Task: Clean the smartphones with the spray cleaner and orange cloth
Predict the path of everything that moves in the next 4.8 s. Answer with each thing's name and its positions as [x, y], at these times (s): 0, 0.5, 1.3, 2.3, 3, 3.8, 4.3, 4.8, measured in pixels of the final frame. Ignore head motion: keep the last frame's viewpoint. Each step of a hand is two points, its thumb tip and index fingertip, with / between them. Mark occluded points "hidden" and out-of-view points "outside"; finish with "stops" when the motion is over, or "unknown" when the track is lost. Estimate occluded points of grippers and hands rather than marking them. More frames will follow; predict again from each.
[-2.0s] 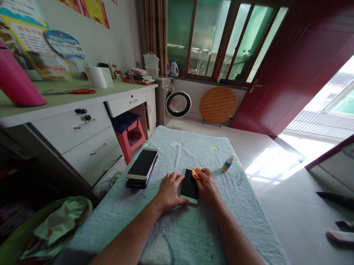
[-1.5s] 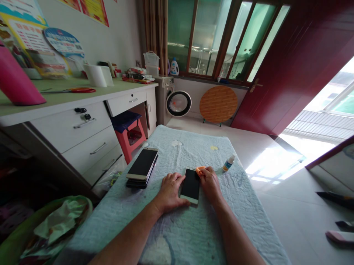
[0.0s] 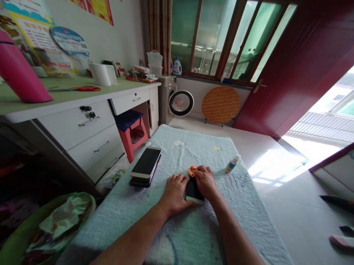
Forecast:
orange cloth: [192, 171] [190, 183] [193, 167] [195, 167] [202, 168] [202, 188] [210, 172] [202, 172]
white smartphone with black screen: [194, 188] [194, 185] [195, 187] [201, 188] [201, 188] [192, 180] [193, 180] [194, 183]
left hand: [197, 206]/[192, 180] [197, 205]/[189, 171] [197, 206]/[193, 184] [199, 210]/[198, 185] [199, 208]/[199, 186] [189, 197]/[191, 179] [189, 196]/[192, 180] [188, 199]/[193, 182]
right hand: [196, 175]/[189, 174] [194, 187]/[188, 190] [193, 172]/[189, 169] [196, 171]/[193, 169] [205, 170]/[200, 170] [200, 188]/[208, 196] [208, 169]/[208, 177] [201, 171]/[203, 180]

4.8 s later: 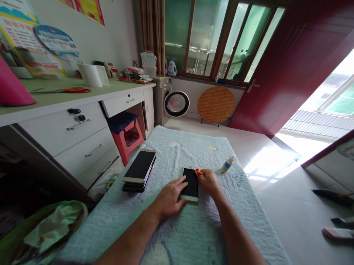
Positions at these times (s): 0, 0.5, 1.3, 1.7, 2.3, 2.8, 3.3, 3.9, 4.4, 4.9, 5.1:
orange cloth: [199, 173] [203, 191] [203, 173] [212, 170] [211, 168] [199, 174] [200, 185] [200, 171] [202, 192] [204, 184] [203, 173]
right hand: [198, 172]/[199, 181] [201, 189]/[207, 194] [207, 169]/[204, 171] [217, 166]/[211, 163] [209, 167]/[209, 168] [200, 175]/[199, 182] [200, 183]/[204, 191] [199, 172]/[201, 181] [200, 190]/[206, 198] [202, 183]/[203, 189] [199, 173]/[200, 179]

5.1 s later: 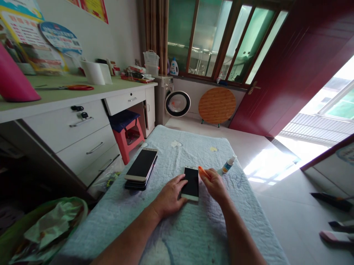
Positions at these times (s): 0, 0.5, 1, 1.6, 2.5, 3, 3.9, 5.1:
orange cloth: [204, 173] [198, 169] [191, 165] [193, 165] [184, 165] [197, 165] [202, 186] [195, 167]
right hand: [200, 173]/[201, 179] [198, 167]/[198, 174] [194, 164]/[192, 167] [192, 164]/[193, 168] [186, 164]/[185, 167] [197, 166]/[197, 172] [202, 186]/[206, 192] [196, 167]/[194, 171]

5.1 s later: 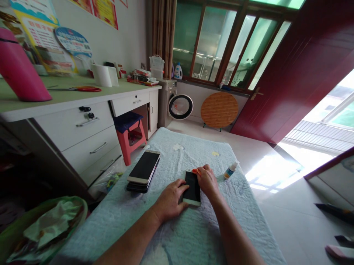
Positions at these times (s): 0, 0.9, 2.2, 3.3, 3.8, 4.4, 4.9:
orange cloth: [196, 172] [187, 172] [185, 178] [186, 170] [186, 183] [186, 187] [199, 178]
left hand: [187, 206]/[192, 188] [189, 205]/[192, 189] [192, 205]/[190, 196] [194, 205]/[189, 199] [189, 201]/[188, 184] [189, 201]/[186, 173] [191, 204]/[189, 177]
right hand: [197, 171]/[196, 175] [190, 173]/[185, 174] [186, 177]/[182, 180] [187, 169]/[185, 173] [184, 189]/[183, 189] [187, 196]/[185, 201] [200, 178]/[198, 176]

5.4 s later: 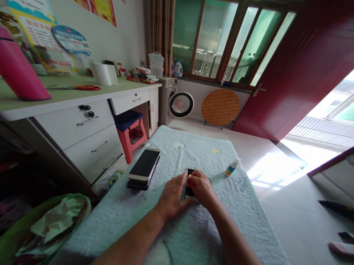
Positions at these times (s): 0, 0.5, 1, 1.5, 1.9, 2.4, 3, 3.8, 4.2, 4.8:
orange cloth: [189, 178] [197, 196] [189, 197] [200, 203] [203, 204] [200, 201] [188, 199] [195, 200] [187, 200] [200, 200]
left hand: [193, 200]/[189, 174] [186, 192]/[193, 186] [185, 189]/[192, 183] [184, 189]/[192, 186] [184, 190]/[192, 185] [183, 193]/[192, 186] [183, 195]/[192, 186] [183, 196]/[192, 185] [181, 196]/[190, 179] [184, 195]/[193, 186]
right hand: [190, 183]/[188, 188] [201, 198]/[197, 203] [192, 198]/[186, 199] [204, 203]/[198, 207] [205, 202]/[200, 202] [202, 201]/[199, 200] [190, 199]/[185, 197] [198, 200]/[194, 201] [189, 199]/[184, 197] [203, 199]/[201, 199]

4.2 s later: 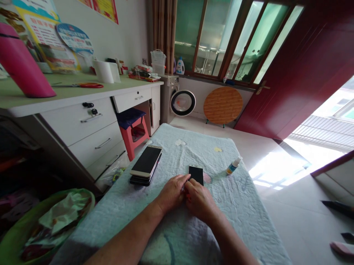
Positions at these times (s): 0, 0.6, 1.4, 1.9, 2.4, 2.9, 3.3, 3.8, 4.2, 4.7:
orange cloth: [189, 197] [201, 197] [204, 197] [191, 196] [194, 196] [206, 196] [207, 191] [202, 183] [200, 180] [203, 180]
left hand: [182, 193]/[191, 177] [185, 192]/[194, 183] [186, 193]/[194, 184] [186, 193]/[194, 184] [186, 193]/[194, 184] [186, 193]/[194, 183] [189, 198]/[193, 183] [192, 198]/[194, 183] stops
right hand: [190, 196]/[186, 194] [204, 196]/[202, 196] [206, 196]/[203, 197] [193, 197]/[188, 194] [195, 196]/[192, 195] [209, 197]/[207, 197] [209, 191]/[208, 191] [203, 182]/[204, 180] stops

